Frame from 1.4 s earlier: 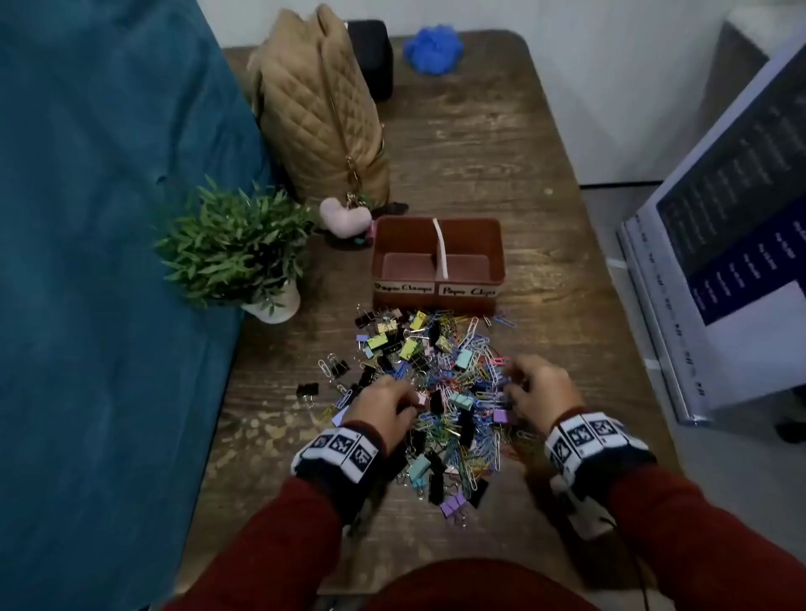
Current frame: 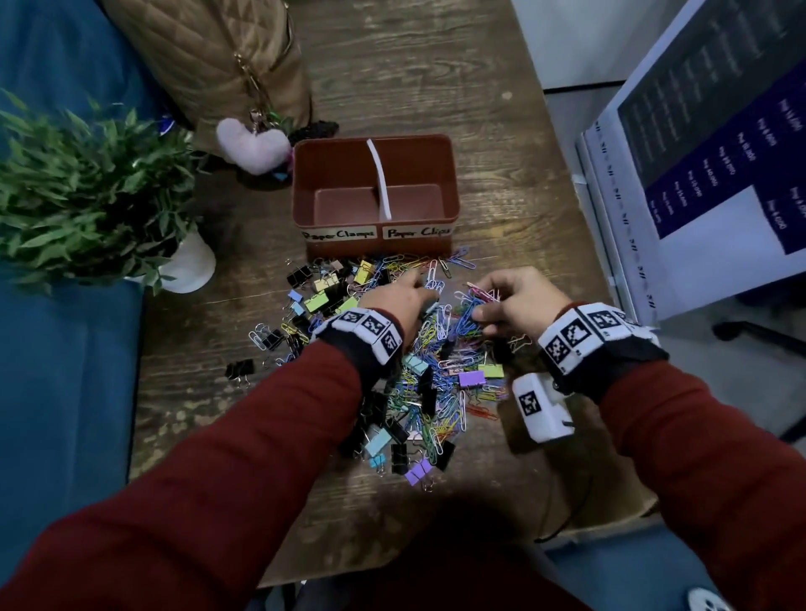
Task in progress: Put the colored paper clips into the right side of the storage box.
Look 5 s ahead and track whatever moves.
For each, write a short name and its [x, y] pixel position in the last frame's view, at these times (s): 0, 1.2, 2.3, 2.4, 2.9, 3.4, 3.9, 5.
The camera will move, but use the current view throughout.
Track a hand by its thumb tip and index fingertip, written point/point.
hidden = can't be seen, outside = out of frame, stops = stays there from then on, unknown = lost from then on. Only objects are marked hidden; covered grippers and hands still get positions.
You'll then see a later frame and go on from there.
bunch of colored paper clips: [479, 300] [449, 169] [419, 202] [419, 202] [419, 202] hidden hidden hidden
bunch of colored paper clips: hidden hidden hidden hidden [446, 283] [423, 197] hidden hidden
few colored paper clips: hidden hidden hidden hidden hidden [391, 284] [419, 190] hidden
left hand: [414, 317]/[437, 295] [322, 306]/[312, 281] [400, 334]/[410, 316] [398, 332]/[406, 320] [375, 316]/[391, 311] [375, 286]/[395, 277] [415, 191]/[424, 176] [386, 343]/[409, 311]
right hand: [474, 319]/[474, 304] [449, 186]/[451, 169] [442, 327]/[415, 314] [447, 326]/[422, 319] [452, 293]/[447, 280] [434, 199]/[421, 170] [512, 349]/[494, 299] [463, 338]/[448, 335]

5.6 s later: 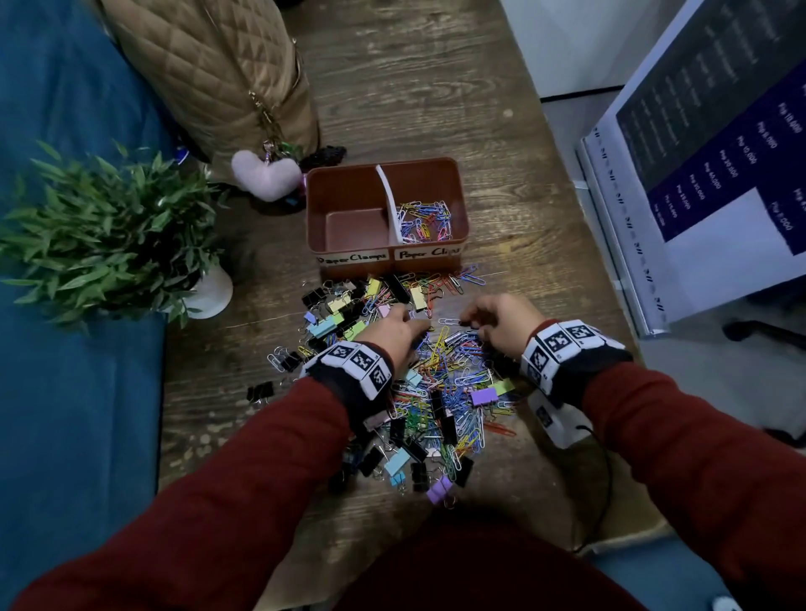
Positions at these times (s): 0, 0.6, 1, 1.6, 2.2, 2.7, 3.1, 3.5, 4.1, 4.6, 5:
bunch of colored paper clips: hidden [405, 333] [395, 325] [376, 306] [416, 214] hidden hidden hidden hidden hidden hidden
bunch of colored paper clips: hidden hidden hidden [478, 344] [467, 219] hidden hidden hidden hidden hidden hidden
bunch of colored paper clips: hidden hidden hidden hidden hidden hidden hidden hidden hidden [482, 332] [474, 288]
left hand: [411, 354]/[428, 318] [413, 346]/[407, 329] [409, 339]/[407, 322] [384, 322]/[388, 295] [418, 190]/[417, 190] [420, 254]/[409, 247] [399, 289]/[414, 288] [406, 361]/[413, 335] [421, 373]/[420, 354] [422, 371]/[447, 339] [402, 364]/[408, 343]
right hand: [482, 332]/[462, 324] [470, 379]/[472, 348] [457, 376]/[436, 354] [485, 352]/[473, 325] [472, 222]/[465, 203] [457, 221]/[448, 197] [485, 332]/[463, 305] [477, 362]/[460, 324] [460, 384]/[444, 363] [486, 344]/[488, 330] [473, 298]/[475, 285]

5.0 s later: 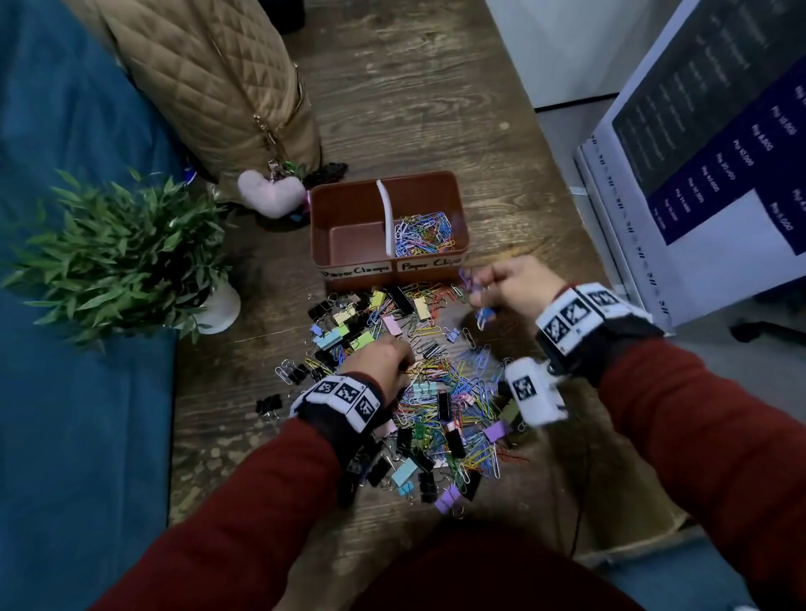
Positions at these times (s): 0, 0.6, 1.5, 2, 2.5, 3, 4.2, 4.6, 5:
yellow and white paper clips: hidden hidden hidden [370, 320] [370, 285] [416, 122] hidden hidden hidden
bunch of colored paper clips: hidden hidden hidden hidden [459, 337] [465, 242] hidden hidden hidden
black binder clip: hidden hidden hidden hidden hidden hidden [443, 392] [482, 374] [528, 343]
left hand: [408, 374]/[413, 353] [400, 364]/[411, 356] [378, 355]/[378, 350] [374, 334]/[368, 326] [372, 304]/[368, 298] [420, 152]/[415, 144] [418, 378]/[424, 379] [431, 370]/[433, 368] [345, 365]/[347, 364]
right hand: [476, 307]/[477, 295] [444, 208]/[443, 192] [455, 348]/[423, 331] [433, 365]/[419, 348] [463, 353]/[463, 344] [472, 266]/[473, 249] [447, 395]/[441, 376] [492, 368]/[485, 364] [521, 350]/[511, 333]

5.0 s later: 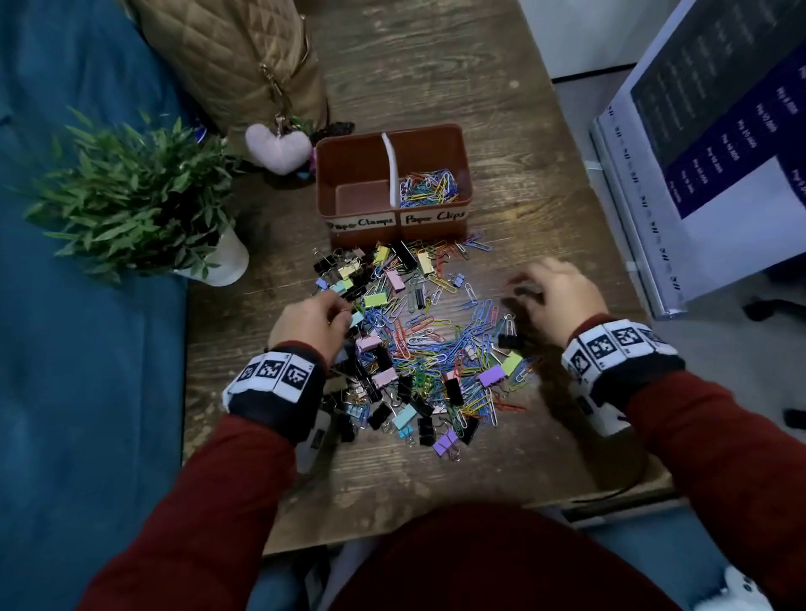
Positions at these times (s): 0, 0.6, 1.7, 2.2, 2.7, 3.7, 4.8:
bunch of colored paper clips: hidden hidden hidden [432, 346] [480, 259] hidden hidden
left hand: [349, 311]/[350, 310] [411, 366]/[408, 343] [384, 334]/[394, 325] [390, 332]/[399, 333] [419, 352]/[423, 324] [421, 269]/[423, 260] [408, 379]/[405, 358]
right hand: [522, 300]/[512, 285] [460, 381]/[449, 366] [416, 366]/[407, 324] [432, 351]/[426, 340] [479, 266]/[478, 252] [497, 206]/[491, 190] [471, 368]/[455, 352]

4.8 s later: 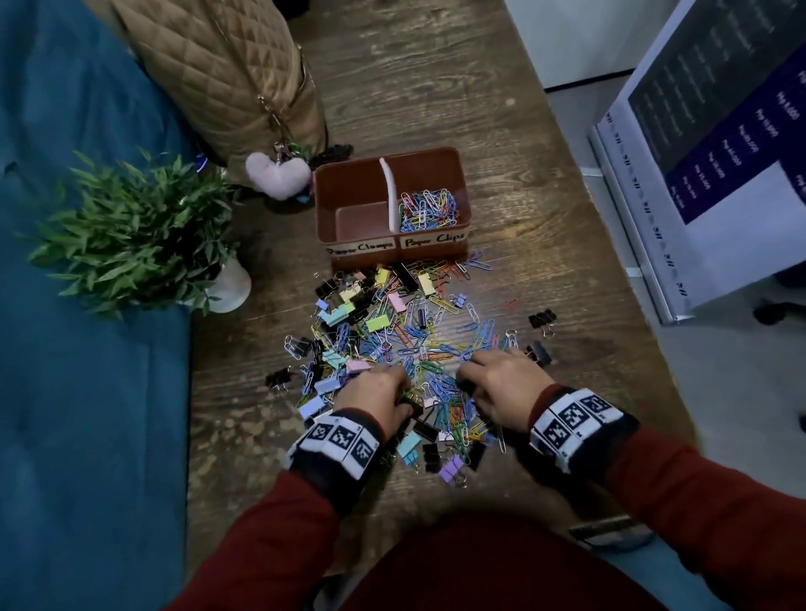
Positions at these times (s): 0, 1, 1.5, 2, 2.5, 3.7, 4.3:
pink binder clip: hidden hidden [514, 357] [571, 359] stops
left hand: [412, 404]/[408, 382] [418, 401]/[412, 379] [418, 389]/[410, 391] [388, 393]/[385, 380] [416, 415]/[411, 411] [416, 401]/[421, 375] [422, 380]/[415, 353]
right hand: [475, 391]/[458, 375] [481, 393]/[479, 373] [525, 363]/[522, 356] [502, 432]/[507, 427] [531, 444]/[526, 434] [454, 391]/[450, 386] [457, 376]/[456, 352]

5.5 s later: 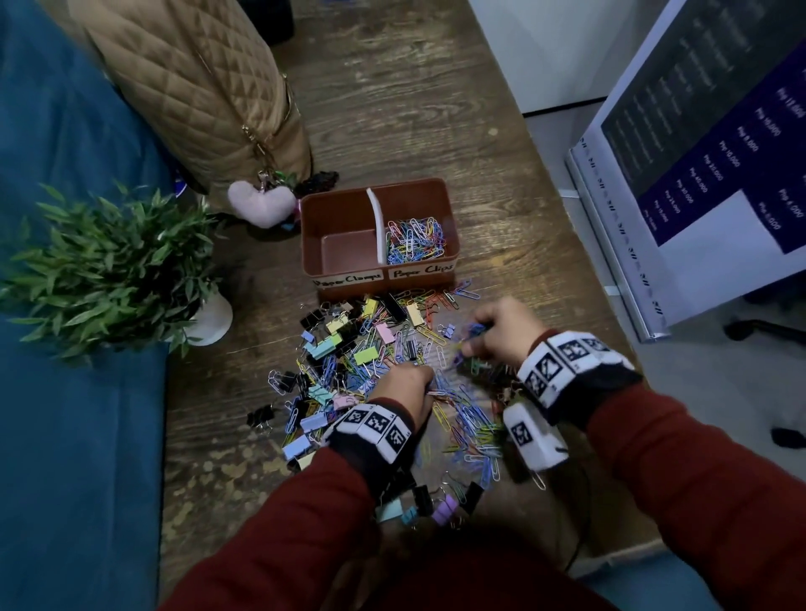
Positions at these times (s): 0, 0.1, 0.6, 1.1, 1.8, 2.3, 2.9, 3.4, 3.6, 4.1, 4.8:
bunch of colored paper clips: [472, 343] [466, 299] hidden hidden hidden hidden hidden hidden hidden hidden hidden
few colored paper clips: hidden hidden [415, 316] [401, 232] hidden hidden hidden hidden hidden hidden hidden
bunch of colored paper clips: hidden hidden hidden hidden hidden hidden hidden [443, 401] [456, 339] hidden hidden
left hand: [429, 387]/[429, 384] [424, 387]/[426, 384] [430, 322]/[420, 323] [419, 240]/[403, 213] [419, 421]/[400, 409] [404, 407]/[397, 407] [369, 412]/[370, 409] [400, 410]/[399, 401] [403, 411]/[404, 404] [404, 429]/[406, 392] [398, 399]/[401, 393]
right hand: [465, 356]/[466, 344] [463, 313]/[464, 300] [458, 232]/[452, 217] [490, 346]/[478, 330] [458, 389]/[448, 371] [440, 412]/[405, 365] [428, 415]/[406, 406] [461, 397]/[445, 390] [459, 343]/[453, 325] [435, 230]/[431, 182] [465, 390]/[445, 369]

